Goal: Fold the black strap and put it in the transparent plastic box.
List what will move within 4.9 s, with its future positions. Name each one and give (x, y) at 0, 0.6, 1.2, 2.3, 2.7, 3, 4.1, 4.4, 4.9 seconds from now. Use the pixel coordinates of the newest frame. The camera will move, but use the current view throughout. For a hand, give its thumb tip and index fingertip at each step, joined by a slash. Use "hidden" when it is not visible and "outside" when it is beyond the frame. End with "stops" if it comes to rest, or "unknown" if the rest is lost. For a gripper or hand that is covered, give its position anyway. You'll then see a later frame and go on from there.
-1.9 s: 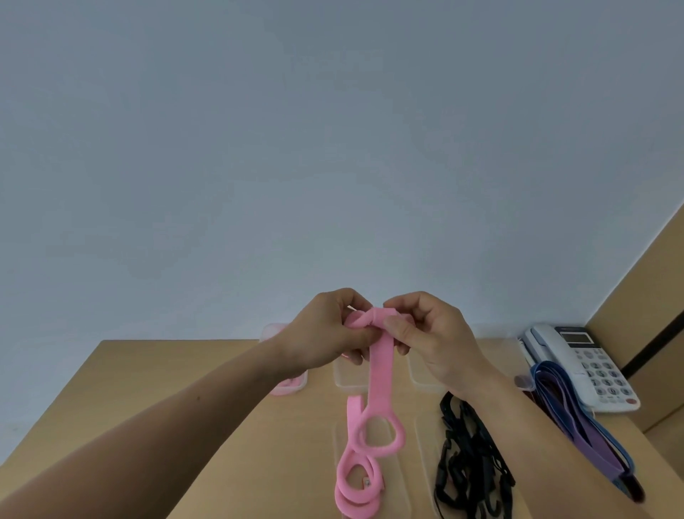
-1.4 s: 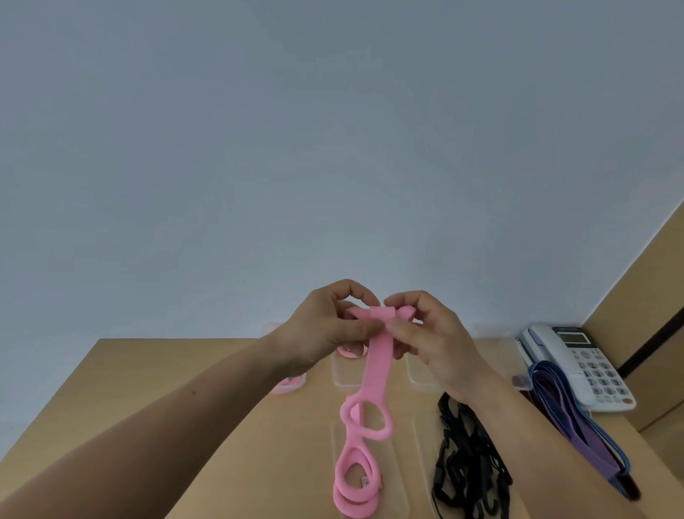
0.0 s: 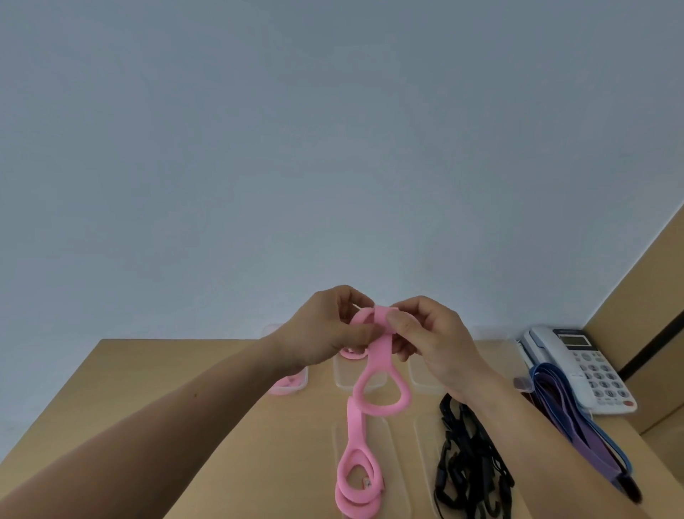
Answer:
pink silicone resistance band with ring handles: (379, 348) (384, 343) (389, 340) (387, 338) (387, 334) (383, 330) (386, 329) (383, 333) (372, 331)
left hand: (380, 333)/(371, 314) (379, 328)/(376, 326) (388, 340)/(377, 314) (384, 357)/(384, 332) (379, 318)/(383, 328) (380, 324)/(380, 313) (384, 332)/(387, 319) (379, 335)/(385, 326) (366, 333)/(372, 327)
right hand: (387, 314)/(387, 319) (383, 340)/(388, 314) (395, 318)/(391, 318) (380, 334)/(386, 326) (375, 342)/(387, 317) (389, 332)/(388, 313) (410, 331)/(401, 317) (398, 338)/(393, 323) (374, 348)/(371, 315)

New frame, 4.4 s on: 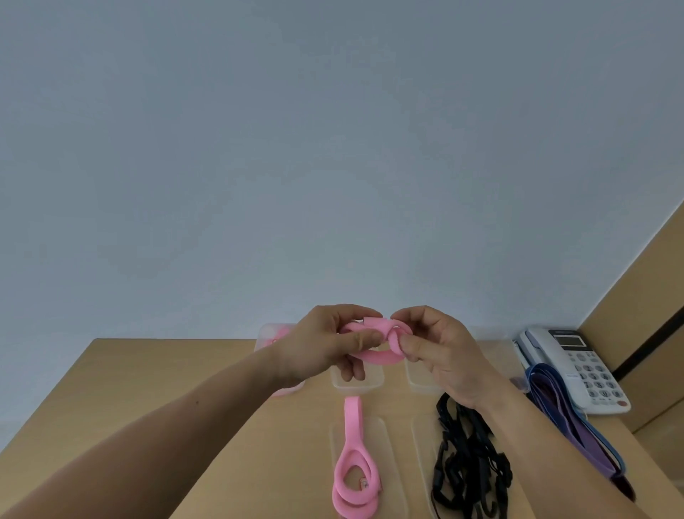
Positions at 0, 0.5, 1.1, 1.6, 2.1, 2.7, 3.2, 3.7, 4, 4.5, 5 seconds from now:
pink silicone resistance band with ring handles: (382, 335) (372, 334) (347, 358) (357, 361) (344, 361) (347, 359) (356, 363) stops
left hand: (378, 337)/(384, 328) (364, 335)/(371, 329) (329, 352)/(331, 352) (347, 349)/(348, 346) (336, 358)/(341, 343) (336, 363)/(338, 356) (344, 369)/(344, 363) (345, 360)/(347, 362) (347, 362)/(347, 363) (351, 353)/(350, 358) (350, 354)/(351, 353)
right hand: (396, 340)/(392, 325) (372, 350)/(369, 317) (337, 371)/(344, 344) (361, 370)/(365, 353) (357, 369)/(361, 358) (353, 353)/(357, 346) (360, 361)/(367, 353) (368, 372)/(370, 355) (367, 365)/(371, 355) stops

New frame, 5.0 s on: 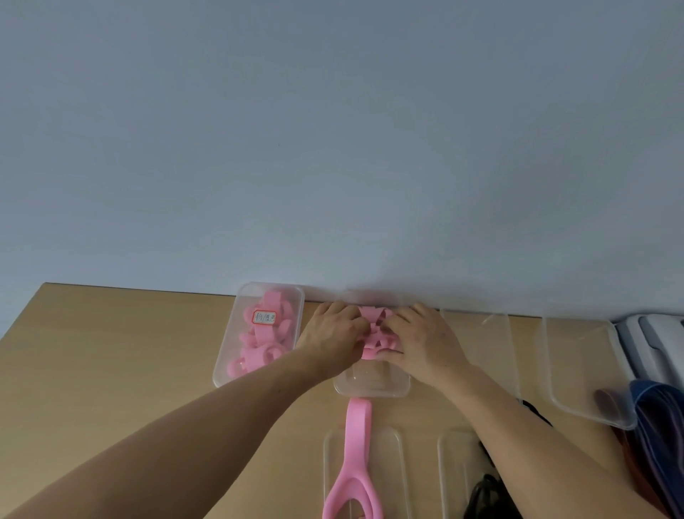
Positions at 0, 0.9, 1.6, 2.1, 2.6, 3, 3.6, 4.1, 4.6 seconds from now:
pink silicone resistance band with ring handles: (377, 341) (362, 348) (361, 383) stops
pink silicone resistance band with ring handles: (354, 467) (354, 467) (357, 471) (356, 484) outside outside outside outside outside
left hand: (362, 335)/(365, 330) (343, 340)/(354, 313) (313, 500)/(336, 457) outside/(355, 452) (366, 436)/(373, 436) outside/(418, 501) outside outside outside/(428, 512)
right hand: (379, 356)/(389, 335) (381, 351)/(381, 331) (366, 507)/(379, 515) (384, 498)/(387, 486) (444, 489)/(417, 512) (473, 484)/(457, 485) outside outside outside

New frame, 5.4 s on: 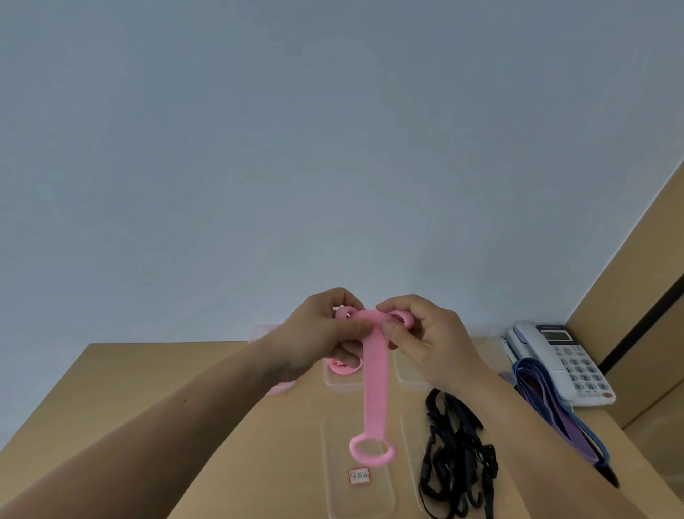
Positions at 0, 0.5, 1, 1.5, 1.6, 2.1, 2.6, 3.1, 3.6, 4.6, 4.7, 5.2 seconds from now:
pink silicone resistance band with ring handles: (375, 375) (374, 369) (366, 373) (376, 360) (374, 359) (375, 351) (365, 360) (362, 360) (363, 361) (365, 354) (360, 356) (361, 357)
left hand: (366, 327)/(358, 322) (372, 331)/(365, 318) (370, 329)/(363, 314) (375, 331)/(372, 319) (377, 324)/(371, 317) (371, 327)/(364, 304) (367, 320)/(357, 318) (352, 336)/(354, 320) (360, 333)/(354, 325) (356, 333)/(355, 322) (357, 330)/(354, 323) (361, 337)/(355, 317)
right hand: (382, 325)/(376, 313) (385, 325)/(382, 314) (381, 320)/(375, 312) (378, 324)/(376, 311) (380, 325)/(378, 311) (377, 317)/(383, 308) (367, 330)/(376, 309) (363, 321)/(364, 331) (362, 345)/(367, 322) (361, 341)/(370, 316) (360, 345)/(367, 315) (363, 324)/(362, 330)

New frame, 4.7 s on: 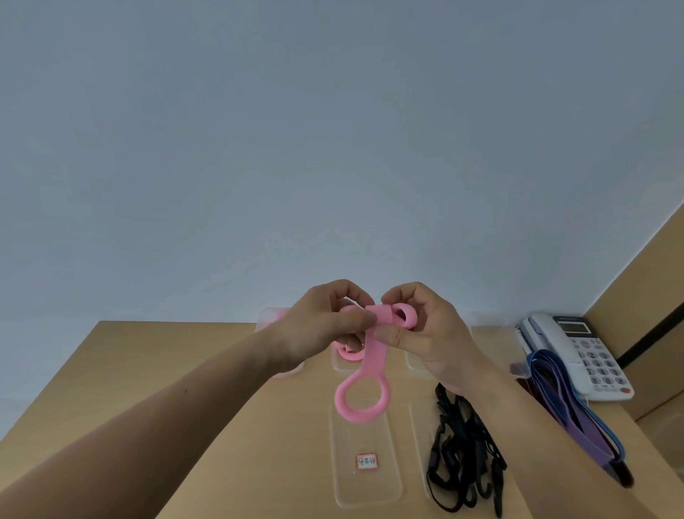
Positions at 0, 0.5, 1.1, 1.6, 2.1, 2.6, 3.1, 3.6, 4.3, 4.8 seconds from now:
pink silicone resistance band with ring handles: (375, 347) (375, 348) (368, 344) (386, 351) (382, 345) (379, 334) (385, 337) (380, 334) (392, 323) (393, 318)
left hand: (372, 320)/(369, 312) (377, 328)/(370, 305) (367, 332)/(365, 316) (378, 346)/(377, 321) (375, 331)/(378, 334) (377, 343)/(374, 313) (378, 332)/(372, 334) (373, 341)/(372, 322) (374, 338)/(370, 316) (385, 325)/(379, 296)
right hand: (375, 336)/(383, 304) (379, 314)/(377, 319) (369, 345)/(373, 309) (383, 325)/(384, 330) (374, 341)/(382, 320) (385, 318)/(384, 326) (377, 342)/(388, 315) (388, 318)/(383, 310) (398, 320)/(392, 311) (399, 310)/(394, 311)

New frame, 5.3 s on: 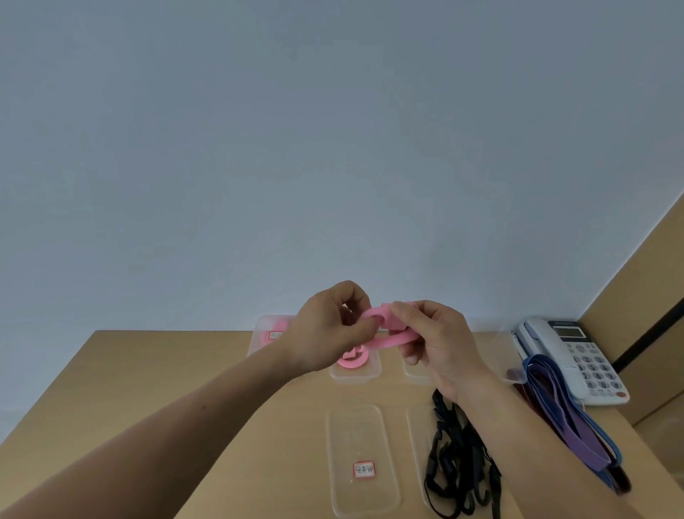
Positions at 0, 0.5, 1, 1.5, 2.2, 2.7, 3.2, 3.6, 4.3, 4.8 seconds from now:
pink silicone resistance band with ring handles: (387, 324) (386, 323) (385, 321) (371, 321) (349, 315) (330, 332) (353, 342) (350, 363) (353, 367) (355, 367)
left hand: (377, 323)/(365, 319) (371, 323)/(368, 318) (383, 323)/(389, 307) (364, 314)/(370, 307) (346, 314)/(347, 299) (326, 327)/(329, 318) (338, 347)/(342, 332) (342, 363)/(344, 356) (345, 368)/(343, 366) (348, 363)/(349, 358)
right hand: (393, 305)/(390, 324) (398, 309)/(392, 320) (385, 322)/(384, 309) (397, 324)/(393, 314) (373, 313)/(371, 307) (328, 348)/(337, 325) (364, 354)/(369, 339) (356, 360)/(359, 353) (348, 370)/(357, 365) (361, 362)/(366, 363)

